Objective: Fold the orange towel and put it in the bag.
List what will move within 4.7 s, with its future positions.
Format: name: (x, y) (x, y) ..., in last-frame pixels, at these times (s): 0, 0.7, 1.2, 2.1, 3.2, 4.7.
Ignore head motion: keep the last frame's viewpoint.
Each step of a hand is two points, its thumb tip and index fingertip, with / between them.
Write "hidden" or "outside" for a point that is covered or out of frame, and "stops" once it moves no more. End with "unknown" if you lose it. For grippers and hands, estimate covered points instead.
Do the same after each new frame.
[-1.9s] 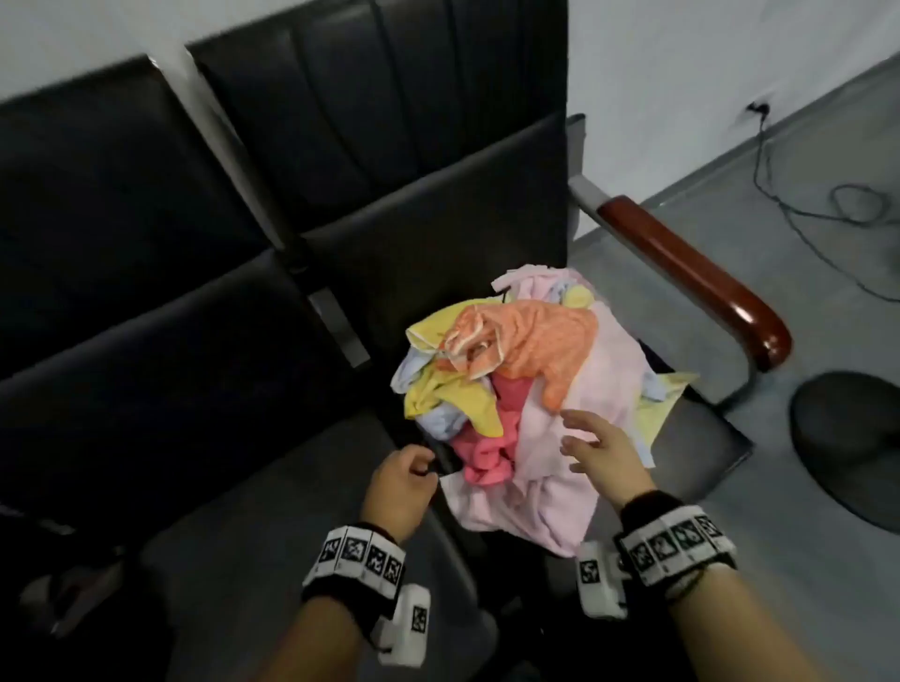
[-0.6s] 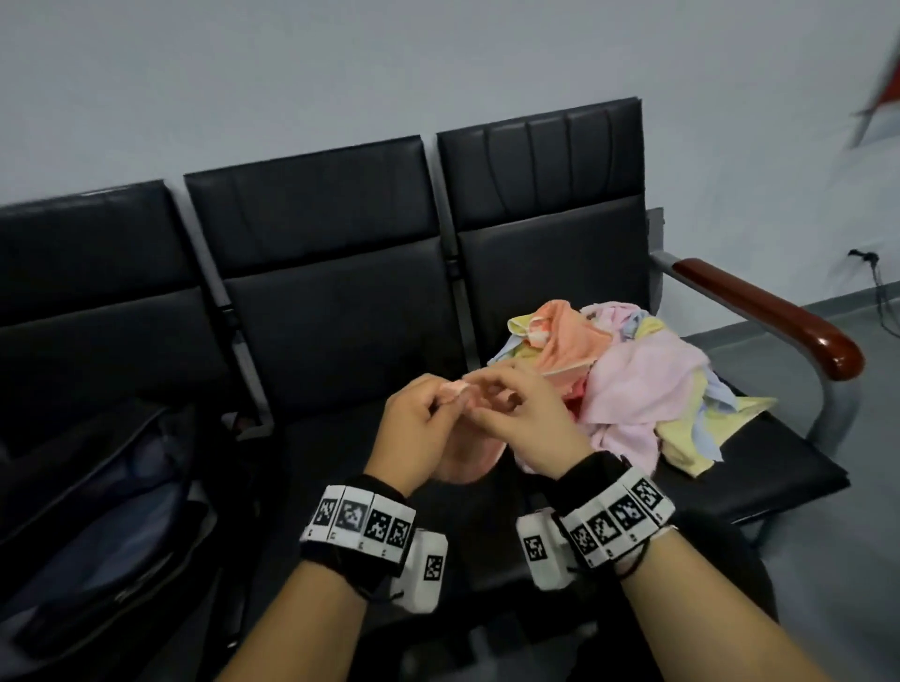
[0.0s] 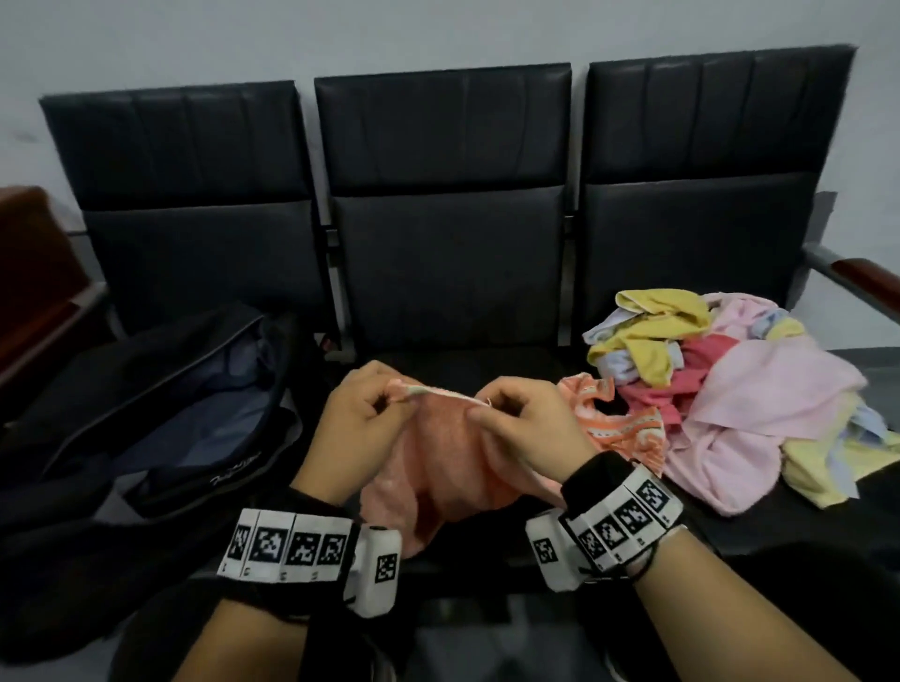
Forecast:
orange patterned towel: (457, 453) (405, 443) (484, 472) (458, 432) (471, 475) (430, 410)
left hand: (413, 398)/(432, 397) (275, 380)/(291, 383) (481, 435)/(493, 415) (345, 365)/(349, 372) (459, 404)/(468, 392) (283, 341)/(295, 312)
right hand: (468, 410)/(474, 415) (524, 416)/(521, 419) (484, 426)/(476, 437) (591, 409)/(584, 407) (477, 407)/(475, 410) (562, 362)/(553, 359)

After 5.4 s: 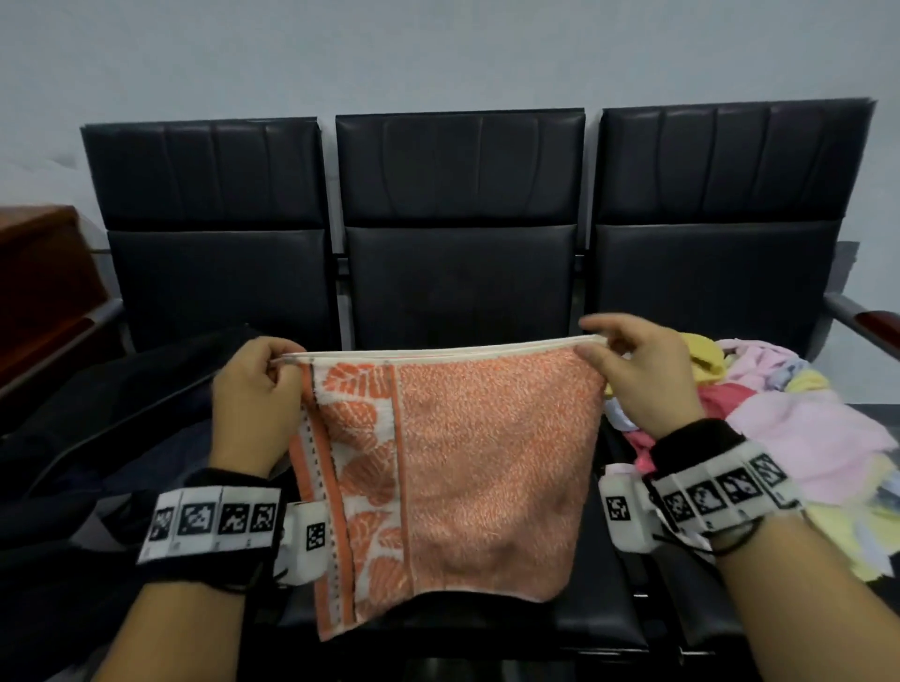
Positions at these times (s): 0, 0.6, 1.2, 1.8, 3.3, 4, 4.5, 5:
orange patterned towel: (450, 475) (449, 407) (469, 547) (465, 550) (454, 517) (458, 512) (463, 512) (470, 532)
left hand: (288, 364)/(305, 357) (300, 408)/(316, 402) (344, 499)/(360, 490) (353, 527)/(356, 534) (399, 520)/(407, 505) (422, 550)/(442, 531) (424, 547)/(427, 525) (428, 519)/(428, 513)
right hand: (578, 346)/(576, 326) (590, 394)/(587, 395) (576, 483)/(574, 469) (560, 526)/(570, 523) (464, 569)/(451, 555) (502, 552)/(480, 521) (501, 537)/(502, 524) (511, 517)/(517, 514)

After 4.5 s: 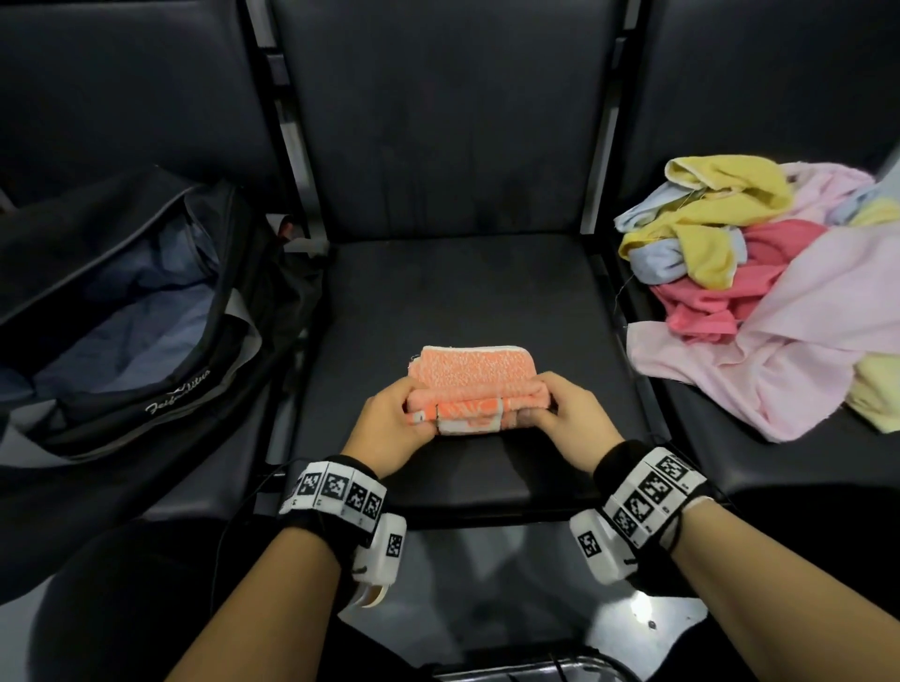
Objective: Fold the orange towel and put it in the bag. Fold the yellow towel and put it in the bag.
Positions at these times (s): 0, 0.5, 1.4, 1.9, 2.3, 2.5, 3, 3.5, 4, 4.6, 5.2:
orange patterned towel: (475, 389) (482, 407) (385, 368) (159, 300) (168, 297) (190, 307) (188, 269) (205, 232) hidden hidden hidden
left hand: (432, 429)/(435, 406) (434, 398)/(433, 392) (413, 399)/(408, 329) (217, 311)/(203, 273) (150, 289)/(166, 313) (178, 304)/(191, 322) (185, 276)/(186, 282) (217, 240)/(233, 230) (209, 225)/(206, 210) (627, 223)/(634, 207) (708, 291)/(721, 272)
right hand: (520, 413)/(521, 399) (528, 390)/(535, 386) (412, 362)/(413, 328) (197, 248)/(194, 221) (204, 211)/(204, 181) (210, 200)/(239, 214) (214, 169)/(219, 177) (197, 147)/(189, 148) (276, 172)/(265, 151) (726, 229)/(720, 201) (737, 267)/(718, 262)

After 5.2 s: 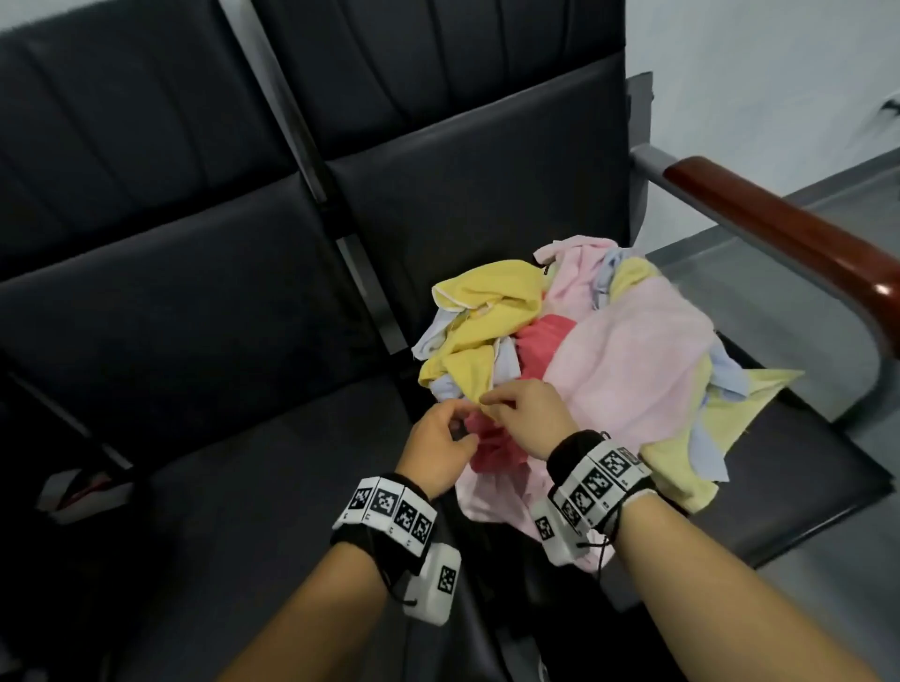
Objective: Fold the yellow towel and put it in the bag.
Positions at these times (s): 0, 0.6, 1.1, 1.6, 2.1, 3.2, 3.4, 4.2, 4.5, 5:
yellow patterned towel: (481, 318) (410, 400) (341, 508) (301, 529) (216, 571) (334, 553) (303, 542) (297, 554) (297, 609) (285, 625)
left hand: (475, 440)/(482, 415) (251, 492)/(254, 498) outside outside outside outside outside outside outside outside
right hand: (493, 406)/(478, 403) (271, 518)/(196, 509) outside outside (247, 617)/(245, 636) outside (325, 661)/(323, 665) outside outside outside

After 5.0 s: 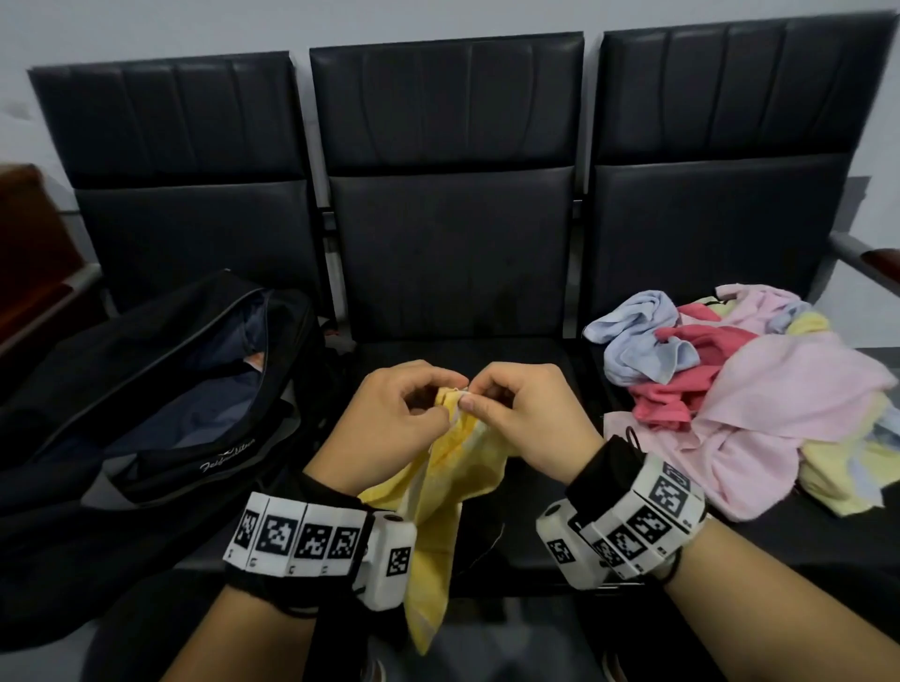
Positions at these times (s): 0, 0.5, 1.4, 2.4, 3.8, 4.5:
yellow patterned towel: (443, 478) (422, 453) (396, 398) (423, 312) (464, 475) (471, 474)
left hand: (454, 405)/(469, 385) (398, 370)/(416, 357) (242, 321)/(254, 298) (244, 273)/(251, 260) (360, 471)/(356, 452) (395, 462)/(408, 452)
right hand: (460, 401)/(463, 405) (484, 459)/(507, 458) (558, 350)/(563, 354) (606, 229)/(600, 228) (559, 450)/(572, 438) (544, 435)/(539, 429)

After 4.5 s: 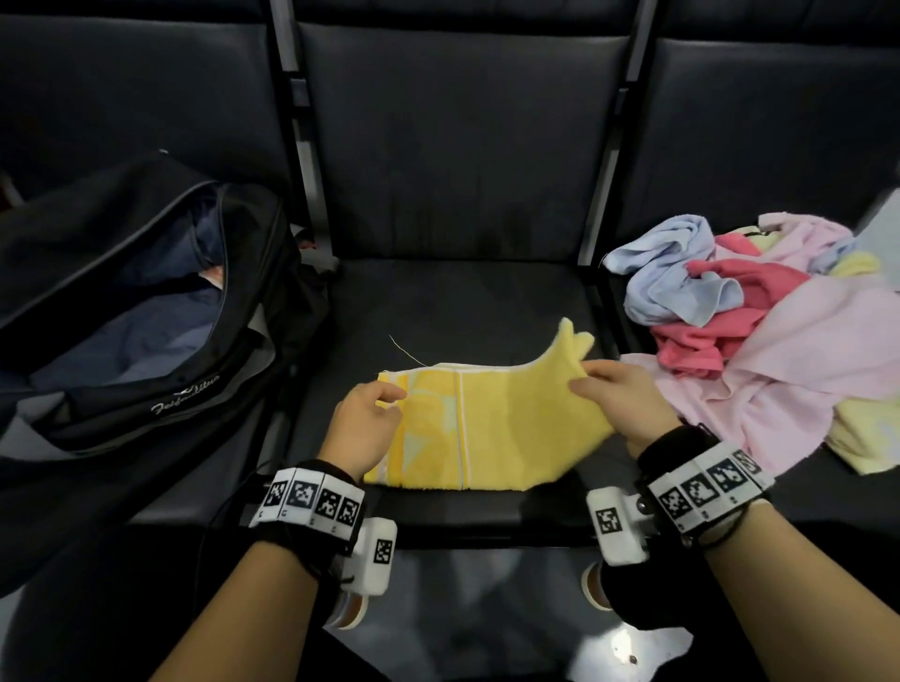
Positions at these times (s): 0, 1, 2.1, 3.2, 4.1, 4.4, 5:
yellow patterned towel: (481, 425) (431, 422) (449, 415) (468, 445) (311, 354) (231, 318) (172, 314)
left hand: (392, 408)/(407, 397) (373, 443)/(389, 411) (421, 454)/(432, 442) (419, 431)/(403, 439) (312, 343)/(297, 318) (226, 311)/(217, 298) (169, 319)/(169, 308)
right hand: (569, 385)/(563, 378) (461, 472)/(447, 458) (502, 467)/(490, 440) (500, 423)/(521, 434) (324, 345)/(333, 299) (229, 301)/(237, 283) (191, 307)/(188, 292)

